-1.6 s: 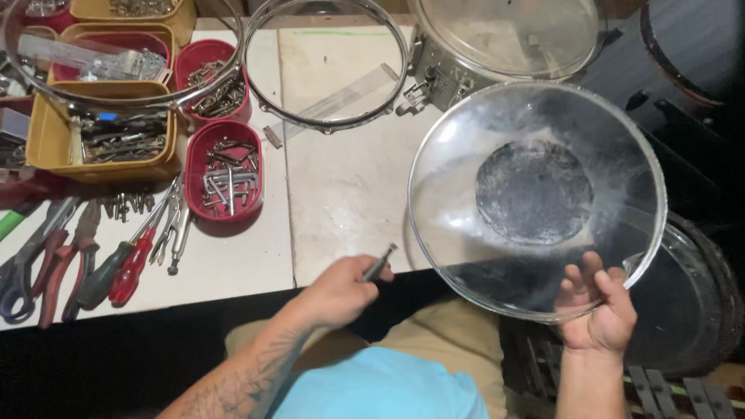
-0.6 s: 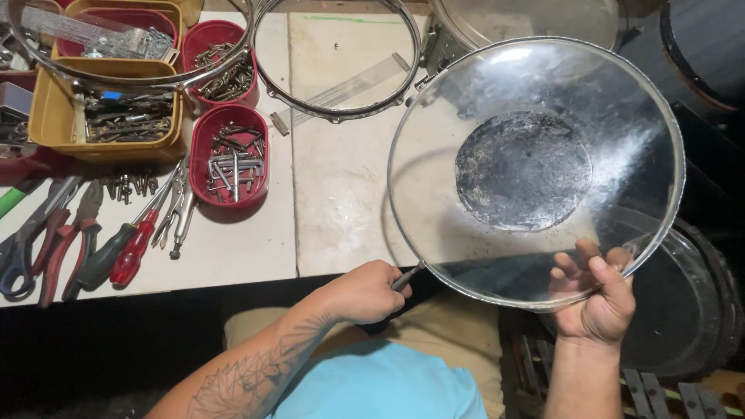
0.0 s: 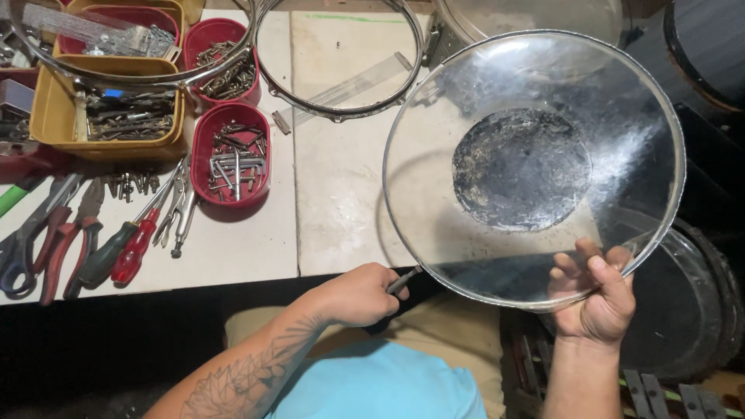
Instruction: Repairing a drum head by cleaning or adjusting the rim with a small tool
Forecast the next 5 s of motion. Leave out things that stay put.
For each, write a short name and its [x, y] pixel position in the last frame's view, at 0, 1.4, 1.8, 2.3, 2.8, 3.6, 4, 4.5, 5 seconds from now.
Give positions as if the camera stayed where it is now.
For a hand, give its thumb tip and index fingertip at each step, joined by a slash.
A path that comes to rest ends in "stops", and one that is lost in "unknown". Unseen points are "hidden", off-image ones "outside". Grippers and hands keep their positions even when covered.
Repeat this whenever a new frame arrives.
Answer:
clear drum head with black center dot: [525, 170] [508, 169] [508, 166] [504, 171] [509, 168] [517, 166] [515, 168] [512, 169] [519, 163]
left hand: [386, 302]/[399, 306] [390, 288]/[379, 294] [385, 287]/[377, 293] [389, 302]/[376, 307] [391, 297]/[379, 305] [385, 292]/[379, 298] [383, 302]/[390, 310] [391, 298]/[378, 307] [386, 293]/[379, 300]
right hand: [593, 265]/[610, 265] [574, 269]/[594, 273] [573, 264]/[591, 268] [576, 264]/[592, 265] [584, 265]/[599, 270] [586, 259]/[595, 251] [587, 262]/[601, 271] [586, 267]/[601, 278] [596, 268]/[610, 279]

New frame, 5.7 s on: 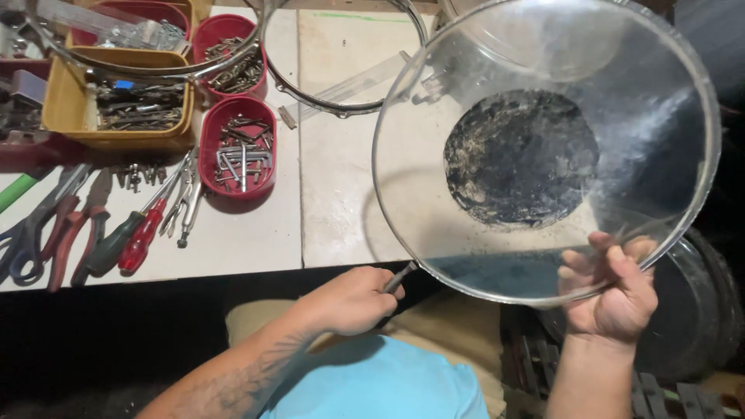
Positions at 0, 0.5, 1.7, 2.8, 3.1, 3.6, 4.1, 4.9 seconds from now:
clear drum head with black center dot: [529, 155] [557, 153] [523, 153] [516, 160] [521, 158] [513, 162] stops
small dark metal pliers: [396, 280] [395, 288] [391, 270] [393, 273] [391, 274] [391, 270] [388, 268] [385, 263]
left hand: [385, 302]/[393, 308] [379, 310]/[398, 314] [395, 280]/[376, 295] [381, 292]/[382, 302] [379, 295]/[384, 302] [384, 286]/[373, 295] stops
right hand: [614, 253]/[629, 257] [639, 262]/[659, 251] [609, 265]/[628, 259] [598, 259]/[616, 260] [602, 259]/[619, 264] [597, 263]/[612, 265] [591, 237]/[601, 240] [592, 249]/[606, 252]

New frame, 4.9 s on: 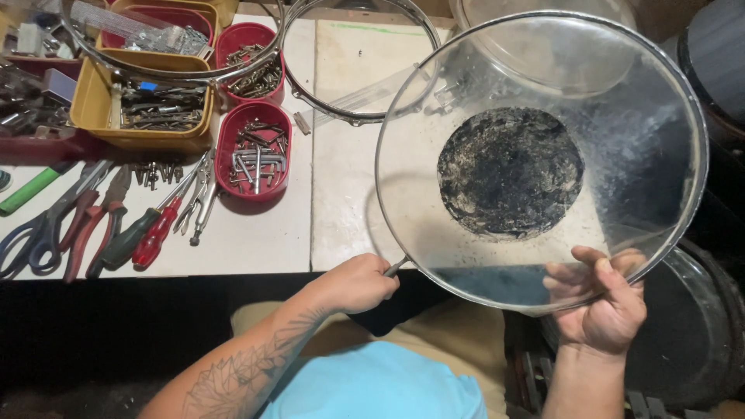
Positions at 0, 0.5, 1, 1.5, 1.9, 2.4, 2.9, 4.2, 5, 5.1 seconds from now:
clear drum head with black center dot: [519, 170] [523, 170] [521, 175] [523, 172] [526, 168] [521, 167] [525, 170] [529, 170] [538, 171] [535, 172]
left hand: [389, 286]/[379, 296] [388, 281]/[377, 286] [387, 289]/[385, 299] [385, 281]/[377, 292] [385, 283]/[374, 282] [390, 276]/[377, 288] [382, 270]/[376, 280] [378, 269]/[372, 279] [379, 275]/[375, 285] [379, 276]/[374, 284]
right hand: [600, 264]/[614, 268] [607, 264]/[620, 266] [601, 261]/[615, 262] [603, 265]/[617, 269] [609, 255]/[621, 265] [605, 256]/[618, 255] [606, 264]/[615, 262] [609, 262]/[618, 259] [617, 266]/[630, 266] [615, 265]/[627, 266]

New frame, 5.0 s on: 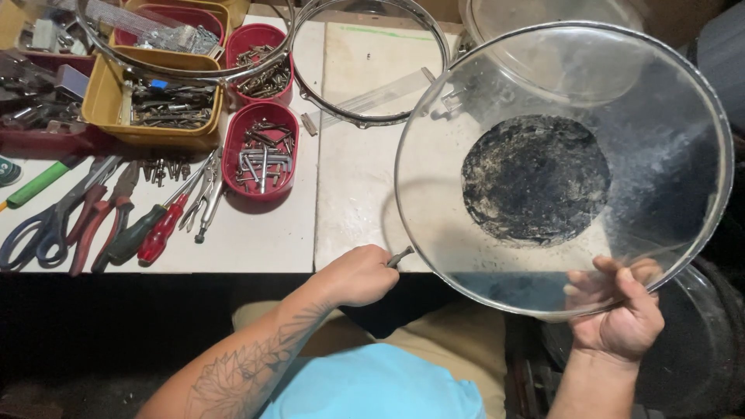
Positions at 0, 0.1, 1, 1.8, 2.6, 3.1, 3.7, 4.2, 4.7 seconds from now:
clear drum head with black center dot: [544, 178] [540, 179] [552, 182] [565, 184] [565, 180] [571, 178] [592, 196] [532, 221] [536, 218]
small dark metal pliers: [396, 258] [397, 259] [391, 251] [404, 267] [399, 266] [391, 252] [396, 267] [422, 297] [420, 295]
left hand: [382, 277]/[377, 287] [382, 278]/[377, 287] [383, 263]/[378, 273] [384, 286]/[402, 285] [382, 282]/[398, 288] [379, 271]/[391, 280] [382, 297]/[419, 287] [404, 330]/[453, 324] [400, 327]/[450, 323]
right hand: [621, 276]/[634, 276] [620, 275]/[632, 276] [630, 263]/[626, 247] [651, 284]/[665, 283] [652, 292]/[663, 279] [660, 290]/[654, 281] [672, 301]/[667, 287] [625, 289]/[616, 276] [633, 288]/[618, 270]

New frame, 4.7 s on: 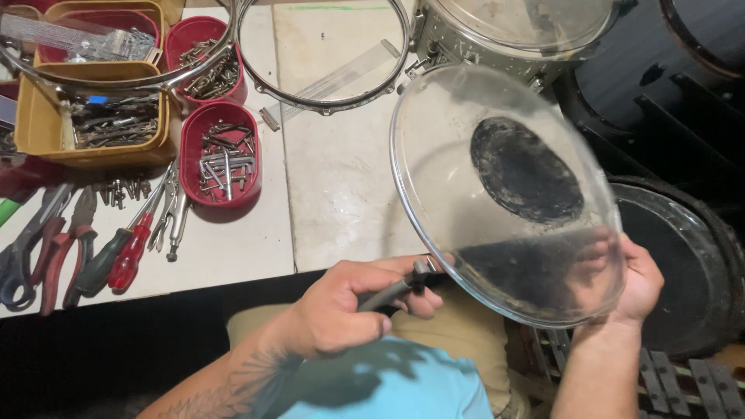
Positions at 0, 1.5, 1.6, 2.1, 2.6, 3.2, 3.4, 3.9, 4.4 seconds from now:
clear drum head with black center dot: [516, 184] [534, 154] [531, 156] [511, 155] [512, 156] [503, 155] [503, 157] [523, 152] [514, 154]
small dark metal pliers: [393, 290] [383, 264] [382, 263] [379, 254] [376, 260] [375, 249] [370, 243] [374, 258] [374, 256]
left hand: [377, 326]/[427, 315] [365, 289]/[366, 294] [364, 287]/[366, 293] [368, 272]/[367, 280] [371, 273]/[361, 281] [360, 268]/[356, 276] [354, 262]/[354, 271] [362, 276]/[358, 289] [358, 277]/[352, 286]
right hand: [620, 242]/[603, 227] [636, 261]/[646, 255] [633, 263]/[640, 247] [612, 266]/[589, 250] [607, 240]/[611, 239] [595, 248]/[600, 248] [601, 248]/[608, 249] [623, 248]/[629, 249] [616, 250]/[621, 247]

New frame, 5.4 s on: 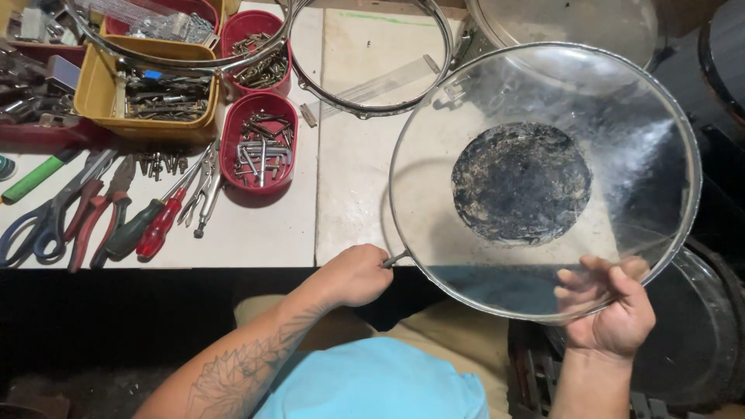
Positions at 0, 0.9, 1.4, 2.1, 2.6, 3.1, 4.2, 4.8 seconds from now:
clear drum head with black center dot: [529, 183] [529, 185] [528, 184] [522, 179] [531, 182] [534, 186] [520, 182] [500, 150]
right hand: [616, 274]/[623, 270] [616, 279]/[622, 283] [617, 282]/[624, 286] [609, 280]/[599, 270] [624, 270]/[626, 266] [629, 280]/[634, 281] [616, 263]/[620, 267] [560, 247]/[562, 247]

